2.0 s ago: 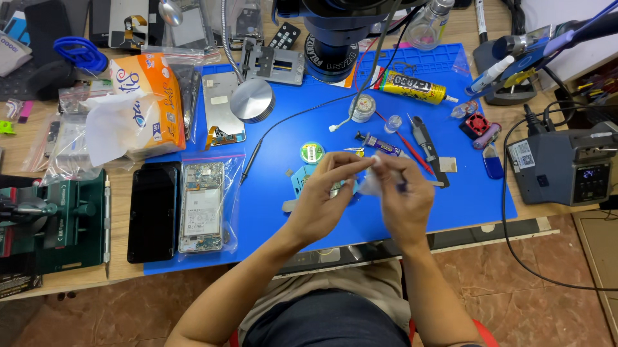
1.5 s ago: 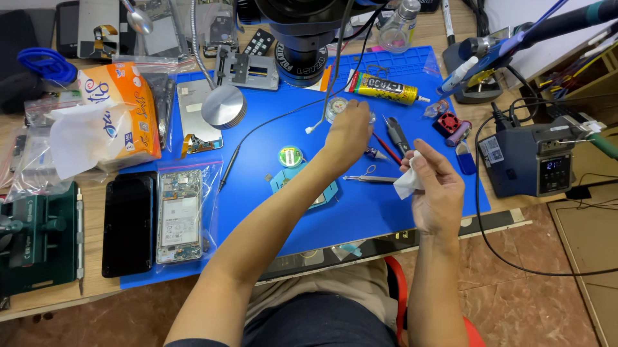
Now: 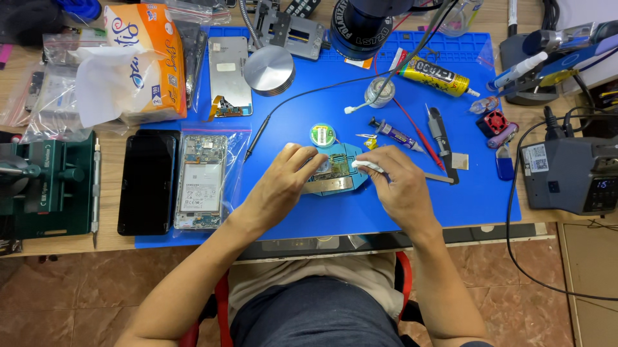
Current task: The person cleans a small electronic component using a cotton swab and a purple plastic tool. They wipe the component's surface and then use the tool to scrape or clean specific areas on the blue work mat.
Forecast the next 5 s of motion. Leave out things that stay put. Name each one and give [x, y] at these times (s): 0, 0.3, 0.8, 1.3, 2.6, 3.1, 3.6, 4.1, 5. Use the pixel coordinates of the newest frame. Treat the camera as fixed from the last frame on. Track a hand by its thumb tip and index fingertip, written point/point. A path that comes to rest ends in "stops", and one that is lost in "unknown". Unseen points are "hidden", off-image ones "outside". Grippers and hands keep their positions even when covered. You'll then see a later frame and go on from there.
white tissue: [368, 168] [354, 168] [341, 168] [341, 170] [343, 169] [341, 168] [362, 160] [363, 165] [343, 169]
small clear needle-tip bottle: [318, 165] [301, 160] [307, 174] [306, 179] [307, 171] [307, 171] [312, 175] [317, 174] [306, 171]
left hand: [307, 170]/[323, 160] [306, 168]/[308, 146] [317, 182]/[311, 162] [316, 182]/[312, 163] [305, 174]/[313, 158] [304, 176]/[312, 158] [309, 177]/[320, 161] [312, 175]/[324, 162] [310, 175]/[315, 153]
right hand: [360, 163]/[354, 159] [350, 164]/[345, 160] [342, 166]/[338, 160] [341, 170]/[338, 164] [343, 168]/[339, 162] [340, 169]/[338, 164] [357, 159]/[354, 152] [356, 163]/[354, 158] [340, 170]/[341, 164]

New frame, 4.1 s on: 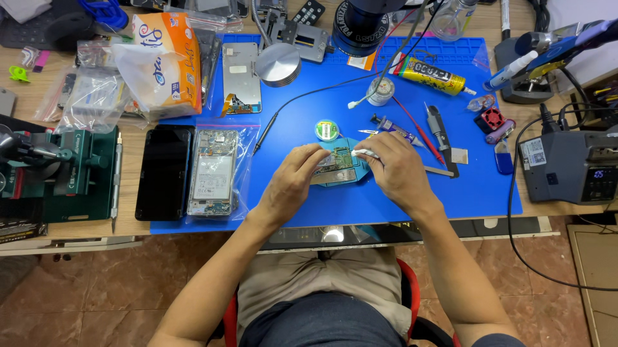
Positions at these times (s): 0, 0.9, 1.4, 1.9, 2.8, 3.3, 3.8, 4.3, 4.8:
white tissue: [364, 154] [346, 160] [346, 159] [354, 153] [376, 163] [377, 163] [370, 163] [346, 161] [370, 156]
small clear needle-tip bottle: [322, 161] [310, 156] [307, 156] [308, 156] [303, 154] [321, 160] stops
left hand: [317, 165]/[328, 151] [315, 163]/[319, 142] [310, 162]/[314, 141] [311, 162]/[316, 142] [309, 161]/[309, 141] [319, 168]/[326, 151] [320, 166]/[328, 151] [314, 163]/[319, 147] [316, 167]/[324, 150]
right hand: [358, 152]/[356, 147] [343, 161]/[344, 156] [342, 158]/[342, 155] [350, 153]/[351, 148] [367, 151]/[364, 147] [362, 152]/[362, 147] [359, 155]/[358, 151] [343, 159]/[344, 157] [361, 146]/[363, 145]

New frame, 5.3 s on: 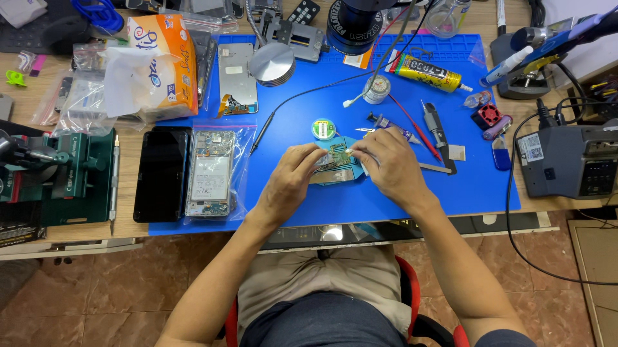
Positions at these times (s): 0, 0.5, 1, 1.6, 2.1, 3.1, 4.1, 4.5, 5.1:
white tissue: [363, 160] [343, 155] [370, 155] [356, 158] [351, 158] [338, 159] [336, 155] [343, 156] [338, 153]
small clear needle-tip bottle: [322, 160] [317, 159] [322, 160] [321, 161] [315, 155] [307, 153] [296, 147] stops
left hand: [316, 166]/[326, 150] [311, 165]/[320, 149] [317, 165]/[326, 151] [317, 165]/[326, 151] [312, 161]/[320, 145] [307, 158]/[311, 141] [298, 153]/[296, 127] [300, 155]/[299, 132] [300, 154]/[299, 131]
right hand: [353, 150]/[354, 148] [340, 153]/[342, 151] [360, 144]/[362, 144] [348, 148]/[349, 147] [346, 151]/[347, 149] [335, 155]/[339, 153] [332, 151]/[341, 154] [339, 154]/[345, 155] [334, 151]/[338, 152]

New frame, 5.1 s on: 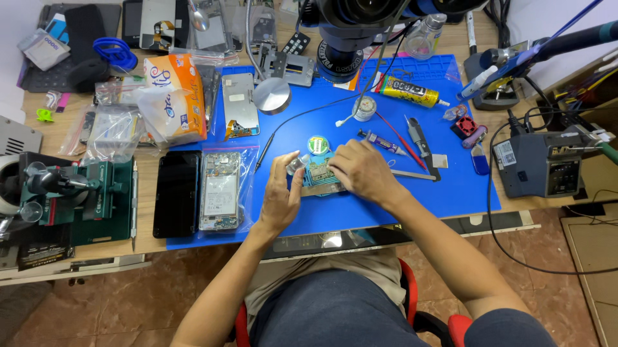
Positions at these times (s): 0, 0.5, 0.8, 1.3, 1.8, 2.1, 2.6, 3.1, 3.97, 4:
white tissue: [333, 168] [334, 168] [334, 167] [369, 157] [355, 166] [348, 164] [320, 147] [312, 144] stops
small clear needle-tip bottle: [295, 165] [294, 164] [295, 165] [295, 164] [301, 178] [296, 179] [264, 157] stops
small phone circuit board: [320, 172] [320, 172] [320, 172] [320, 172] [327, 170] [320, 165] [278, 133] [278, 129] stops
left hand: [300, 170]/[298, 151] [299, 169]/[297, 151] [301, 170]/[297, 151] [300, 173]/[290, 156] [320, 178]/[306, 176] [314, 178]/[300, 175] [283, 149]/[263, 154] [282, 142]/[264, 149] stops
right hand: [329, 166]/[333, 167] [331, 166]/[335, 165] [329, 166]/[332, 168] [359, 148]/[359, 145] [341, 174]/[341, 158] [335, 170]/[334, 152] [309, 151]/[305, 130] [300, 144]/[297, 121] stops

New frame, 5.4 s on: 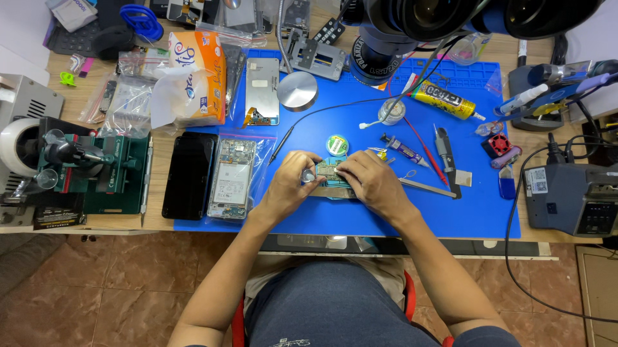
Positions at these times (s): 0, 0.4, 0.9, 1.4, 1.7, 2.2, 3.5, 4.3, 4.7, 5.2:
white tissue: [341, 172] [343, 173] [369, 169] [389, 169] [392, 170] [392, 172] [346, 173] [353, 177] [351, 161] [356, 178]
small clear needle-tip bottle: [308, 176] [309, 177] [309, 171] [325, 172] [327, 171] [329, 171] [319, 168] [317, 179] [314, 175] [306, 166]
small phone circuit board: [326, 172] [328, 172] [337, 169] [341, 170] [341, 170] [341, 170] [341, 170] hidden hidden hidden
left hand: [324, 179]/[311, 177] [323, 178]/[311, 177] [325, 174]/[312, 170] [323, 181]/[329, 162] [328, 177]/[332, 164] [327, 177]/[332, 165] [326, 175]/[320, 165] [346, 176]/[340, 174] [339, 175]/[335, 175] [331, 165]/[334, 153]
right hand: [339, 172]/[339, 170] [342, 173]/[344, 173] [358, 165]/[356, 163] [375, 161]/[374, 159] [378, 163]/[378, 161] [377, 164]/[377, 162] [343, 171]/[349, 171] [361, 167]/[363, 163] [375, 156]/[367, 143] [359, 161]/[357, 156]

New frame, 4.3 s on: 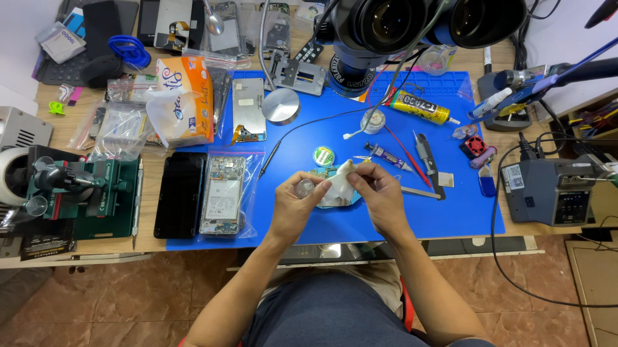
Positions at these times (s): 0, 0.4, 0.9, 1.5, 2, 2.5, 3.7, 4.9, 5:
white tissue: [339, 184] [336, 169] [342, 185] [339, 188] [334, 187] [332, 175] [333, 187] [329, 180] [329, 180]
small clear needle-tip bottle: [304, 188] [301, 185] [293, 176] [300, 179] [307, 178] [304, 177] [304, 177] [306, 189] [306, 189]
left hand: [332, 184]/[327, 182] [326, 183]/[321, 184] [317, 174]/[319, 162] [326, 177]/[322, 175] [329, 181]/[328, 161] [324, 174]/[323, 170] [326, 180]/[331, 183] [316, 185]/[318, 169] [316, 185]/[317, 168]
right hand: [346, 174]/[348, 171] [358, 162]/[350, 151] [343, 169]/[341, 165] [341, 171]/[339, 169] [346, 166]/[339, 161] [336, 172]/[333, 169] [328, 190]/[338, 195] [334, 183]/[331, 183] [334, 183]/[331, 182]

